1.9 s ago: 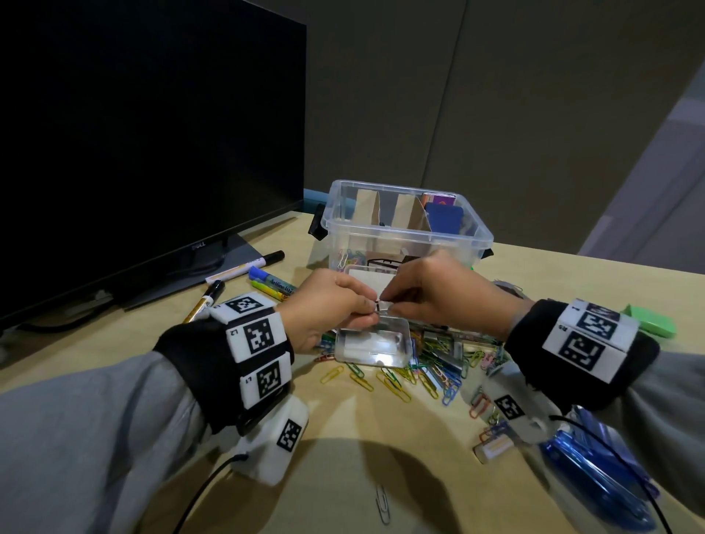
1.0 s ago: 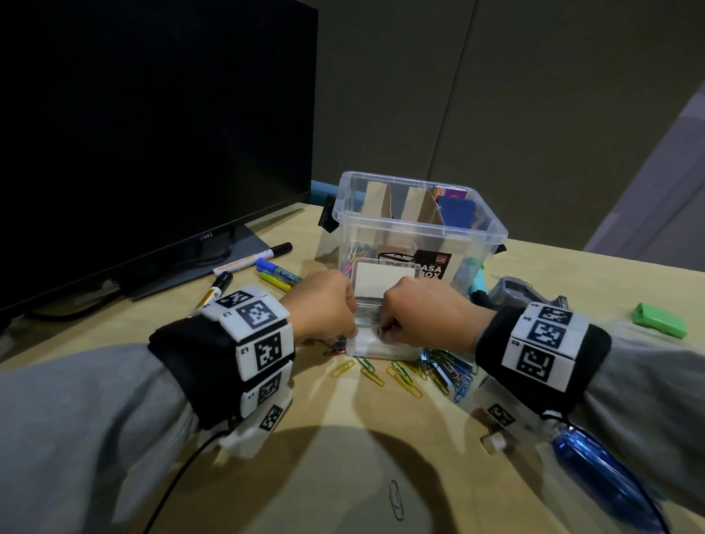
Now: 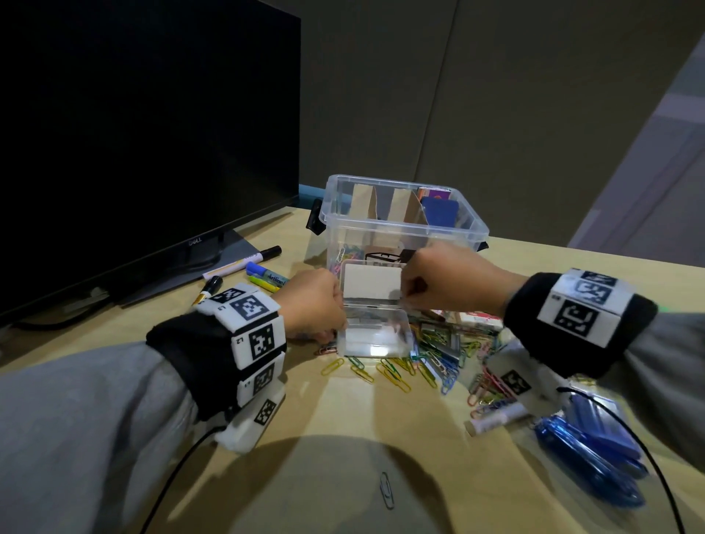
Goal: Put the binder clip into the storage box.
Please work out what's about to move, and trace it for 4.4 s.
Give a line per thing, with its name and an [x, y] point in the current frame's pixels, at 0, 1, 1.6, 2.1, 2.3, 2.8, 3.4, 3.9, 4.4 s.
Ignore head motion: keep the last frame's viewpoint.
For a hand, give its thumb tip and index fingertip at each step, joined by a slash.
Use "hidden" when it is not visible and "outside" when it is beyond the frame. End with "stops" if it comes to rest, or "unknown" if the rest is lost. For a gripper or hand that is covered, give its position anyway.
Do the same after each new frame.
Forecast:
silver staple strip: hidden [411, 307] [436, 307] [425, 309] [421, 310] [412, 311] [397, 280] hidden hidden
long silver staple strip: hidden hidden hidden hidden hidden [460, 317] [423, 277] [411, 280] [401, 283]
left hand: [344, 317]/[340, 315] [366, 303]/[361, 300] [443, 320]/[436, 305] [422, 310]/[429, 298] [407, 305]/[418, 296] [398, 309]/[411, 301] [389, 282]/[399, 277] [393, 281]/[403, 276] [388, 283]/[391, 276]
right hand: [404, 295]/[407, 299] [417, 318]/[434, 319] [435, 317]/[439, 319] [445, 358]/[450, 341] [446, 348]/[454, 334] [464, 307]/[466, 302] [445, 269]/[441, 281] [432, 274]/[424, 283] [428, 282]/[424, 288]

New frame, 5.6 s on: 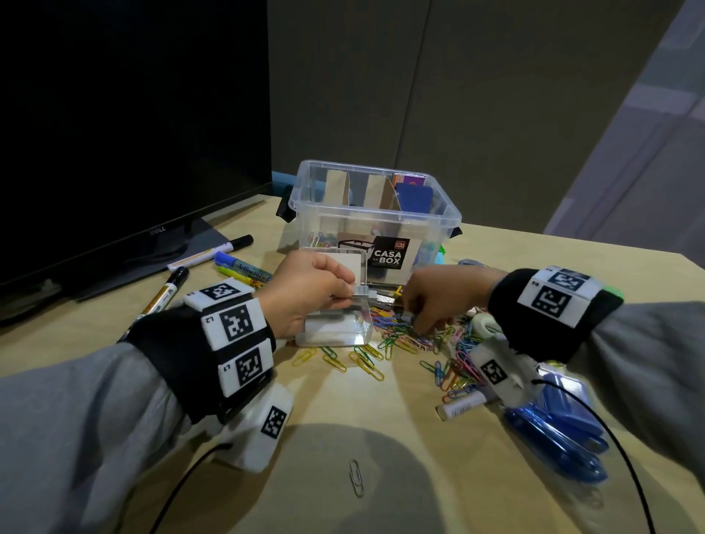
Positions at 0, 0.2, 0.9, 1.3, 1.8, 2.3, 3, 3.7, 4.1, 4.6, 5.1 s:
long silver staple strip: [360, 291] [359, 289] [361, 288] [348, 281] [323, 329] [323, 332] hidden hidden hidden [314, 313] hidden
silver staple strip: hidden hidden [379, 257] [369, 274] [350, 285] [355, 292] [363, 302] [363, 303] [362, 303] [370, 281] [362, 295]
left hand: [347, 294]/[352, 284] [347, 292]/[352, 282] [348, 294]/[354, 282] [333, 285]/[339, 273] [313, 314]/[329, 315] [319, 302]/[327, 315] [326, 312]/[336, 315] [314, 303]/[319, 307] [313, 299]/[320, 304] [368, 285]/[367, 284] [358, 292]/[362, 292]
right hand: [416, 329]/[422, 326] [415, 302]/[419, 306] [390, 262]/[379, 251] [377, 274]/[372, 266] [358, 284]/[352, 280] [362, 296]/[356, 293] [362, 297]/[355, 297] [370, 299]/[355, 300] [366, 301]/[354, 301] [380, 275]/[371, 270] [423, 325]/[443, 318]

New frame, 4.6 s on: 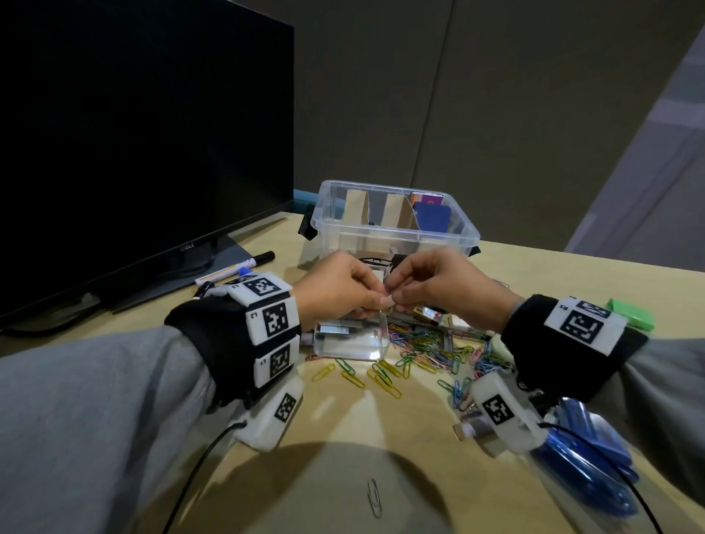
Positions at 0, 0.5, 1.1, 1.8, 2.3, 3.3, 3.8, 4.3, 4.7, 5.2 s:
small clear hinged plastic case: [351, 328] [351, 328] [351, 328] [351, 328] [351, 328] [351, 328] [351, 328] [351, 328] [351, 328] [341, 311]
silver staple strip: [389, 298] [381, 312] [371, 300] [374, 301] [376, 290] [364, 286] hidden hidden hidden hidden
silver staple strip: hidden hidden hidden [429, 290] [393, 279] [365, 286] hidden hidden hidden [331, 340]
left hand: [387, 303]/[386, 302] [377, 309]/[381, 310] [367, 292]/[373, 293] [378, 309]/[377, 293] [375, 303]/[374, 281] [359, 278]/[363, 278] [309, 315]/[310, 321] [320, 329]/[317, 326] [321, 321]/[322, 318] [287, 313]/[298, 315]
right hand: [399, 293]/[390, 288] [442, 344]/[462, 336] [429, 309]/[432, 300] [438, 302]/[435, 294] [396, 292]/[394, 274] [360, 294]/[351, 288] [349, 331]/[349, 330] [353, 330]/[350, 328] [350, 335]/[345, 331] [344, 330]/[336, 334]

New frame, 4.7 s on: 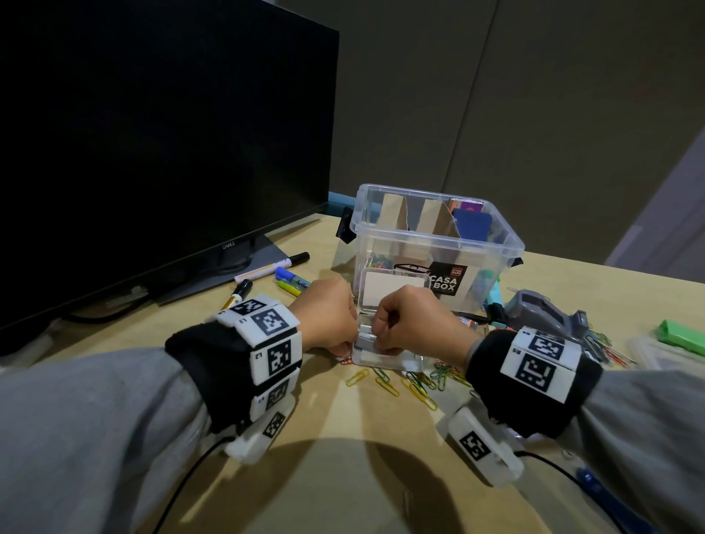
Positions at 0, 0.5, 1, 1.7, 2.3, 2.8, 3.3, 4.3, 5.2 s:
small clear hinged plastic case: [377, 317] [388, 318] [397, 313] [421, 318] [433, 320] [374, 313] [379, 322] stops
short silver staple strip: hidden hidden hidden hidden [366, 310] [374, 291] [382, 271] [378, 265] [363, 286]
left hand: [357, 325]/[357, 323] [323, 315]/[333, 317] [314, 305]/[333, 286] [371, 320]/[383, 309] [368, 321]/[367, 311] [367, 286]/[370, 280] [378, 280]/[386, 269] [373, 274]/[375, 253] [359, 283]/[366, 260]
right hand: [384, 341]/[379, 336] [379, 336]/[371, 339] [392, 350]/[399, 358] [416, 357]/[414, 359] [422, 351]/[423, 359] [370, 346]/[369, 347] [389, 250]/[389, 276] [389, 270]/[383, 265] [395, 321]/[385, 323]

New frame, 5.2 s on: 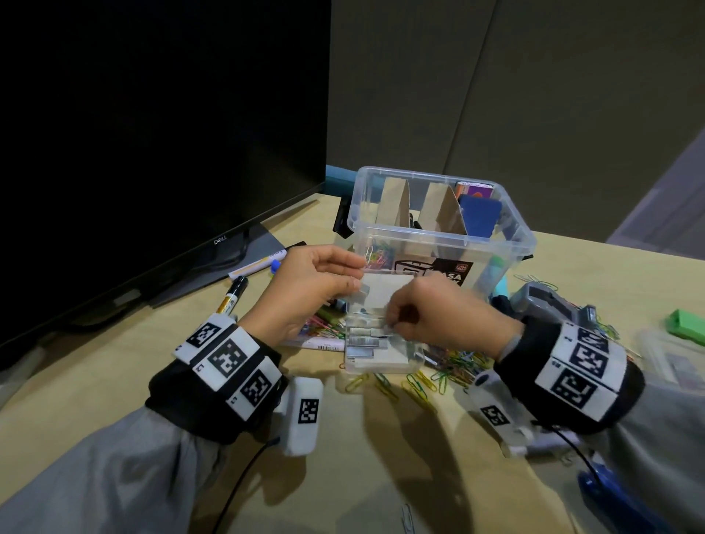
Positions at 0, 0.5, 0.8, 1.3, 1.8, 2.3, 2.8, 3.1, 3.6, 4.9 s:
small clear hinged plastic case: [378, 325] [378, 325] [378, 325] [378, 325] [378, 325] [379, 317] [379, 317] [379, 316] [381, 318] [353, 316]
short silver staple strip: [362, 291] [354, 293] [357, 296] [383, 313] [404, 318] hidden hidden hidden hidden hidden
left hand: [358, 287]/[365, 264] [350, 291]/[353, 270] [353, 294]/[355, 274] [379, 310]/[381, 284] [392, 309]/[398, 304] [386, 382]/[377, 362] [382, 382]/[375, 365] [389, 382]/[387, 351] [390, 352]/[381, 330] [331, 291]/[332, 280]
right hand: [396, 325]/[386, 326] [395, 338]/[386, 340] [393, 336]/[384, 341] [381, 316]/[372, 293] [416, 321]/[407, 309] [404, 326]/[404, 328] [391, 331]/[401, 329] [398, 331]/[396, 338] [411, 308]/[406, 318] [408, 322]/[406, 314]

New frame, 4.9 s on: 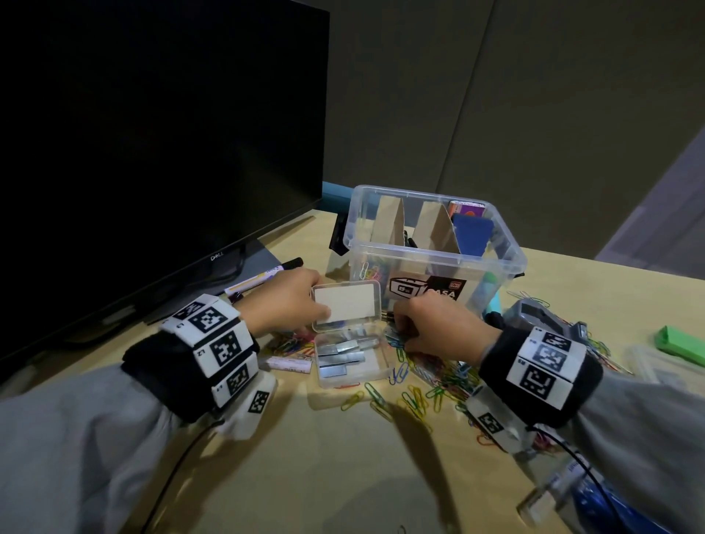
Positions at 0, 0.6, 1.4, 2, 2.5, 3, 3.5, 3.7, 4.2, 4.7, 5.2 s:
small clear hinged plastic case: [349, 334] [351, 338] [348, 352] [348, 352] [345, 342] [347, 339] [352, 339] [352, 338] stops
silver staple strip: hidden hidden [425, 315] [371, 310] [364, 338] [366, 340] hidden hidden hidden hidden hidden
left hand: [327, 308]/[328, 297] [340, 291]/[338, 274] [411, 346]/[414, 326] [375, 323]/[370, 295] [340, 320]/[344, 307] [325, 323]/[325, 296] [322, 317]/[328, 301] [322, 317]/[328, 301] [321, 318]/[328, 301] [321, 310]/[331, 299] [320, 312]/[331, 303]
right hand: [403, 339]/[401, 331] [412, 340]/[413, 340] [441, 337]/[442, 334] [376, 325]/[366, 307] [367, 341]/[370, 336] [364, 341]/[363, 330] [378, 339]/[378, 335] [376, 338]/[374, 337] [371, 340]/[371, 334] [381, 350]/[380, 344] [382, 339]/[382, 335]

